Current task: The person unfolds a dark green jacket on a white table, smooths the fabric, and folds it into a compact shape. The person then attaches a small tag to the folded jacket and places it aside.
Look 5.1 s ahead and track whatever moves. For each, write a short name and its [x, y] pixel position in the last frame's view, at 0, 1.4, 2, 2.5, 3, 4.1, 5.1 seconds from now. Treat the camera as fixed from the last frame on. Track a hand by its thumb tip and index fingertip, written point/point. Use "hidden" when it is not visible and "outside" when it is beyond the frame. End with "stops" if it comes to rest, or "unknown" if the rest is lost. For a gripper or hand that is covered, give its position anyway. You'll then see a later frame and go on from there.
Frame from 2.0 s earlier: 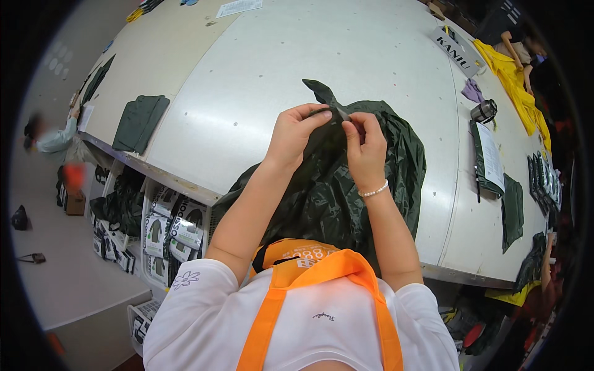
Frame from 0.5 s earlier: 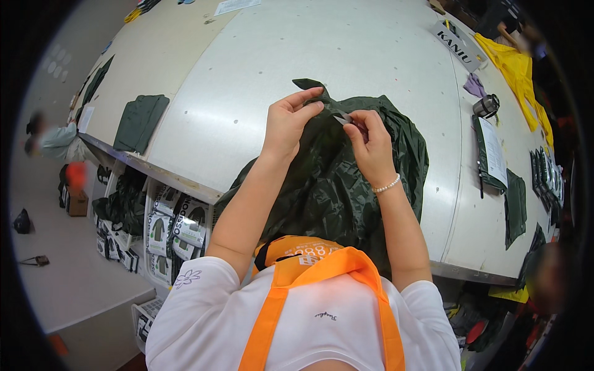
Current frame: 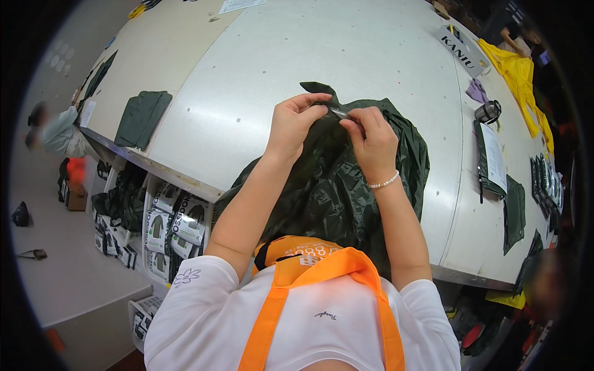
dark green jacket: [327, 185] [341, 194] [343, 193] [342, 194] [348, 168] [361, 152] [385, 153]
small thread snips: [345, 116] [338, 115] [342, 113] [346, 111] [449, 128] [422, 126] [458, 103]
left hand: [324, 109]/[328, 98] [330, 130]/[331, 124] [335, 137]/[338, 129] [334, 138]/[339, 129] [278, 82]/[273, 79] [321, 88]/[309, 68] [420, 87]/[415, 92]
right hand: [342, 122]/[353, 117] [351, 114]/[351, 113] [352, 115]/[362, 106] [355, 114]/[362, 107] [444, 130]/[449, 136] [417, 129]/[419, 132] [445, 98]/[442, 100]

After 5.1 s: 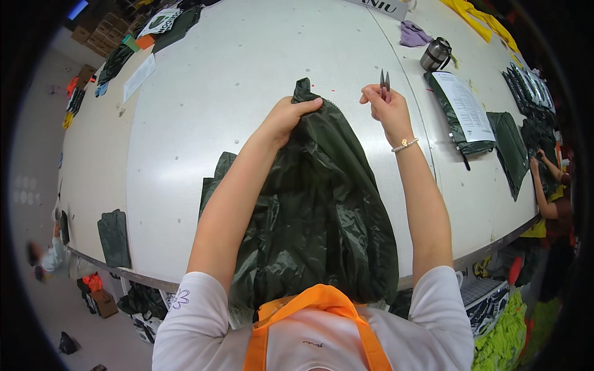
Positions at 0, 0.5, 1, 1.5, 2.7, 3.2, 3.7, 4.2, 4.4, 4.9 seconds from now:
dark green jacket: [311, 213] [311, 216] [313, 219] hidden [313, 221] [313, 216] [310, 229] [306, 234] [300, 236] [298, 236]
small thread snips: [385, 87] [353, 103] [367, 126] [360, 133] [362, 125] [387, 130] [351, 172] [347, 138] [338, 137] [325, 154]
right hand: [364, 91]/[361, 95] [344, 110]/[344, 112] [365, 130]/[365, 128] [353, 133]/[357, 130] [341, 127]/[345, 121] [380, 133]/[388, 131] [356, 162]/[347, 157] [326, 148]/[324, 143] [318, 147]/[318, 149] [332, 153]/[327, 161]

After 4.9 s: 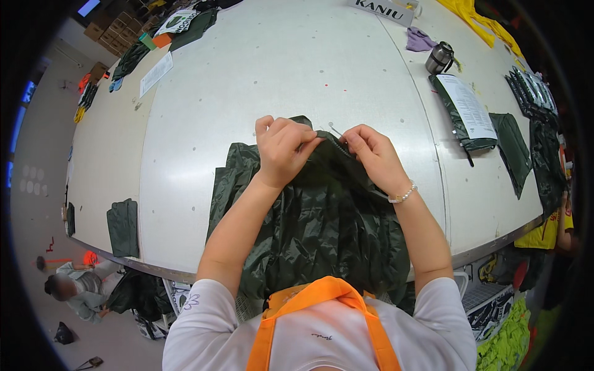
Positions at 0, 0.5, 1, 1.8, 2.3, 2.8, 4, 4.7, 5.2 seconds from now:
dark green jacket: [316, 211] [313, 213] [312, 214] [311, 212] [311, 213] [339, 199] outside outside [228, 238]
small thread snips: [342, 136] [337, 139] [339, 138] [340, 110] [329, 135] [447, 161] [464, 182] stops
left hand: [319, 135]/[310, 140] [315, 138]/[306, 140] [319, 140]/[307, 143] [314, 136]/[305, 141] [314, 134]/[305, 141] [313, 178]/[305, 161] outside outside unknown
right hand: [348, 135]/[343, 144] [338, 140]/[339, 142] [343, 139]/[347, 139] [340, 123]/[342, 125] [336, 137]/[339, 139] [444, 161]/[448, 164] [447, 265]/[444, 259] unknown

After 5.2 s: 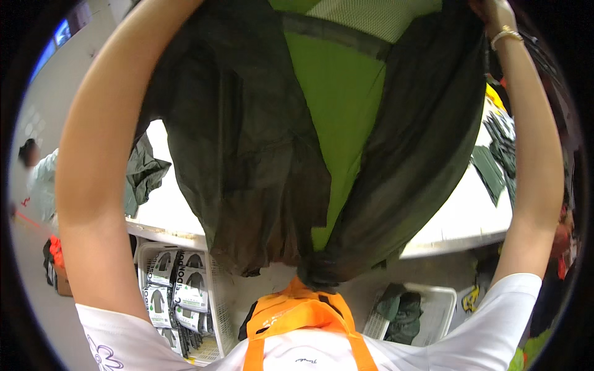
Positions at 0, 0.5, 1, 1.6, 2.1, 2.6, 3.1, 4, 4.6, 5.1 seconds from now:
dark green jacket: [320, 130] [300, 163] [295, 184] [299, 182] [296, 180] [303, 188] [308, 184] [311, 183] [309, 185] [310, 189]
left hand: outside [289, 226]/[275, 202] [265, 222]/[256, 200] [273, 219]/[263, 197] [281, 213]/[299, 221] [290, 225]/[290, 225] [307, 221]/[313, 225] [303, 220]/[312, 222] [317, 227]/[317, 234] [317, 219]/[318, 226]
right hand: outside [348, 209]/[366, 182] [391, 183]/[389, 180] [293, 207]/[299, 202] [290, 202]/[293, 202] [316, 237]/[324, 228] [318, 238]/[315, 224] [343, 221]/[342, 222] [325, 219]/[330, 223] [321, 248]/[332, 245]

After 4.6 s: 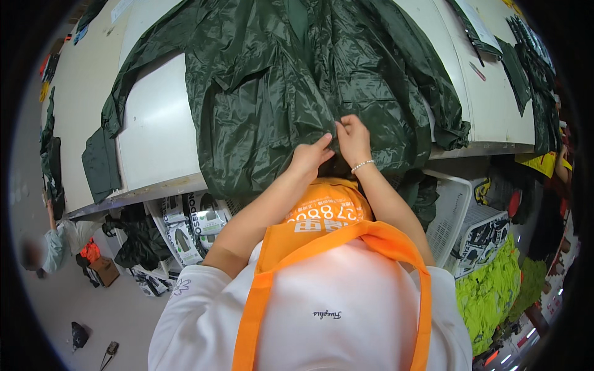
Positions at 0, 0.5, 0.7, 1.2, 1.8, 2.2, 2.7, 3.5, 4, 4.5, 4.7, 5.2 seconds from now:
dark green jacket: [306, 74] [308, 81] [308, 82] [309, 86] [309, 87] [311, 85] [306, 92] [306, 84] [312, 90] [303, 84] [305, 75] [306, 61]
left hand: [328, 135]/[328, 140] [327, 125]/[328, 132] [308, 137]/[310, 141] [328, 146]/[331, 152] [332, 142]/[332, 155] [323, 149]/[325, 151] [319, 156]/[320, 157] [320, 166]/[312, 183] [330, 215]/[315, 208] [339, 220]/[331, 221] [301, 160]/[303, 179] [287, 9]/[273, 27]
right hand: [336, 122]/[343, 125] [337, 159]/[349, 153] [343, 132]/[352, 132] [334, 147]/[333, 138] [334, 168]/[341, 163] [342, 167]/[340, 169] [331, 160]/[329, 163] [326, 163]/[328, 164] [327, 49]/[318, 44] outside [309, 5]/outside [299, 8]/[300, 7]

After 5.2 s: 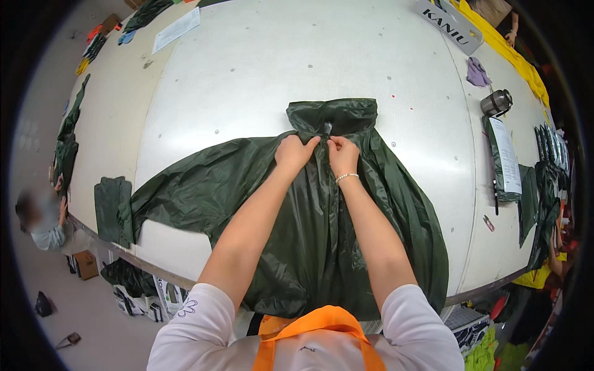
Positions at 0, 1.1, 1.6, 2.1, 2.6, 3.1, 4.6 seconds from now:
dark green jacket: [320, 209] [318, 217] [315, 219] [320, 226] [320, 226] [324, 203] [326, 231]
left hand: [317, 139]/[299, 156] [325, 162]/[313, 177] [321, 193]/[316, 207] [254, 247]/[241, 226] [247, 196]/[235, 176] [333, 190]/[330, 197] [328, 264]/[317, 264]
right hand: [330, 140]/[331, 138] [330, 186]/[337, 179] [320, 211]/[324, 207] [370, 249]/[382, 234] [395, 209]/[419, 191] [339, 200]/[342, 195] [334, 279]/[338, 275]

